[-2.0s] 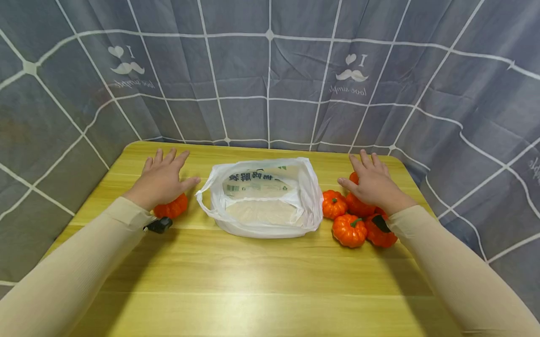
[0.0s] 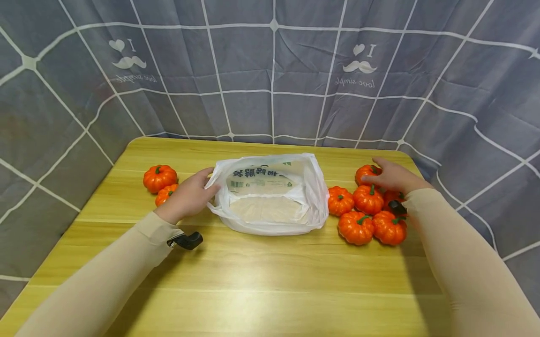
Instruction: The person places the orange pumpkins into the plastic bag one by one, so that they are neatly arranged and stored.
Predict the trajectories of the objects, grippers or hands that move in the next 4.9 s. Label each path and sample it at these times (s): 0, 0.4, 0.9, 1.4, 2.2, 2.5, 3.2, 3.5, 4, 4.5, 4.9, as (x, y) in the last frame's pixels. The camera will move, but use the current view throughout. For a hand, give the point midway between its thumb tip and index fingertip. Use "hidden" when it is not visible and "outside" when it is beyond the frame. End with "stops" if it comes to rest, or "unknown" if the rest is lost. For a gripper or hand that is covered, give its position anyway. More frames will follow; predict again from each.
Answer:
small orange pumpkin: (368, 177) (368, 176) (367, 169) (338, 145) (250, 184) (246, 182) stops
right hand: (365, 168) (365, 172) (361, 163) (331, 144) (244, 182) (240, 181) (242, 180) (270, 161) (370, 166) (393, 186) (395, 192)

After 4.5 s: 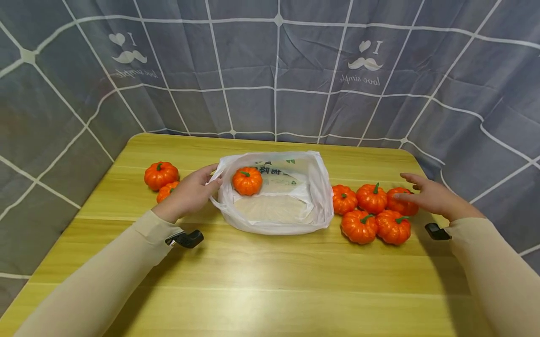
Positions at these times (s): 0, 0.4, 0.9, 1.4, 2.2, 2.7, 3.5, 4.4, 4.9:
small orange pumpkin: (402, 201) (402, 201) (402, 200) (402, 201) (387, 157) (288, 169) (277, 182) stops
right hand: (397, 185) (398, 192) (400, 195) (397, 195) (382, 151) (282, 166) (270, 177) (275, 175) (313, 159)

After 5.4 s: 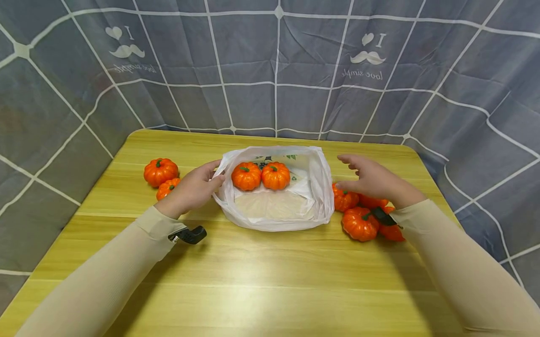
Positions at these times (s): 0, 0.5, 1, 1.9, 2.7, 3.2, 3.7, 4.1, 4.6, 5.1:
left hand: (223, 167) (222, 167) (222, 169) (223, 170) (225, 172) (226, 174) (230, 181) (231, 182) stops
right hand: (334, 171) (331, 186) (332, 192) stops

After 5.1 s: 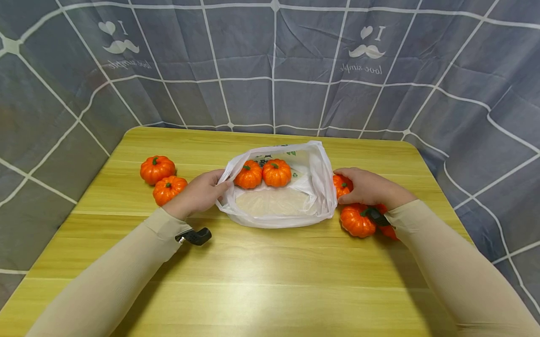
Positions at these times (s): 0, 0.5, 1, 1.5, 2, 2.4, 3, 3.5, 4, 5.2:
small orange pumpkin: (342, 186) (343, 186) (342, 185) (341, 181) (345, 148) (305, 170) (302, 169) stops
small orange pumpkin: (358, 220) (358, 220) (358, 220) (358, 220) (358, 220) (358, 220) (358, 220) (358, 220) (358, 220) (345, 202)
right hand: (331, 188) (330, 188) (328, 187) (329, 183) (337, 149) (299, 169) (298, 167) (301, 167) (318, 165) (339, 205)

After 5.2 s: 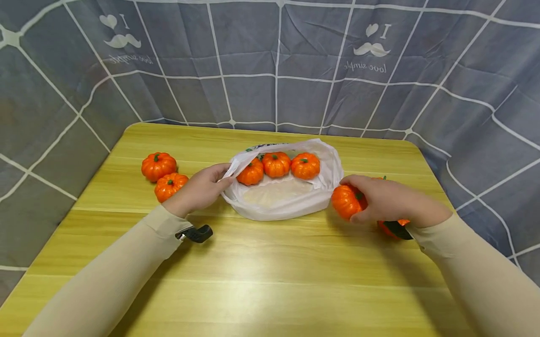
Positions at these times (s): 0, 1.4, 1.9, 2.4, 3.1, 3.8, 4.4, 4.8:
white plastic bag: (283, 183) (263, 195) (260, 194) stops
small orange pumpkin: (348, 201) (277, 182) (276, 188) stops
left hand: (231, 171) (234, 174) (235, 175) (235, 175) (235, 178) (236, 183) stops
right hand: (343, 204) (272, 182) (271, 189) (268, 192) (268, 189) stops

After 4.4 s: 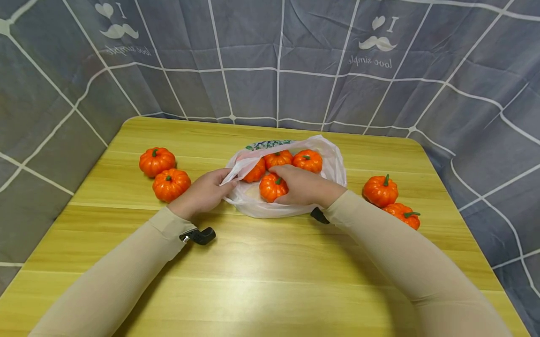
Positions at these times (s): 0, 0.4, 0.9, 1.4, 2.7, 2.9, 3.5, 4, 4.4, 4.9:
white plastic bag: (256, 191) (256, 191) (256, 190) (255, 190) (257, 191) (257, 191) (293, 181) stops
right hand: (269, 185) (271, 185) (273, 185) (273, 186) (280, 185) (289, 175) (356, 156) (376, 187) (378, 190) (378, 184)

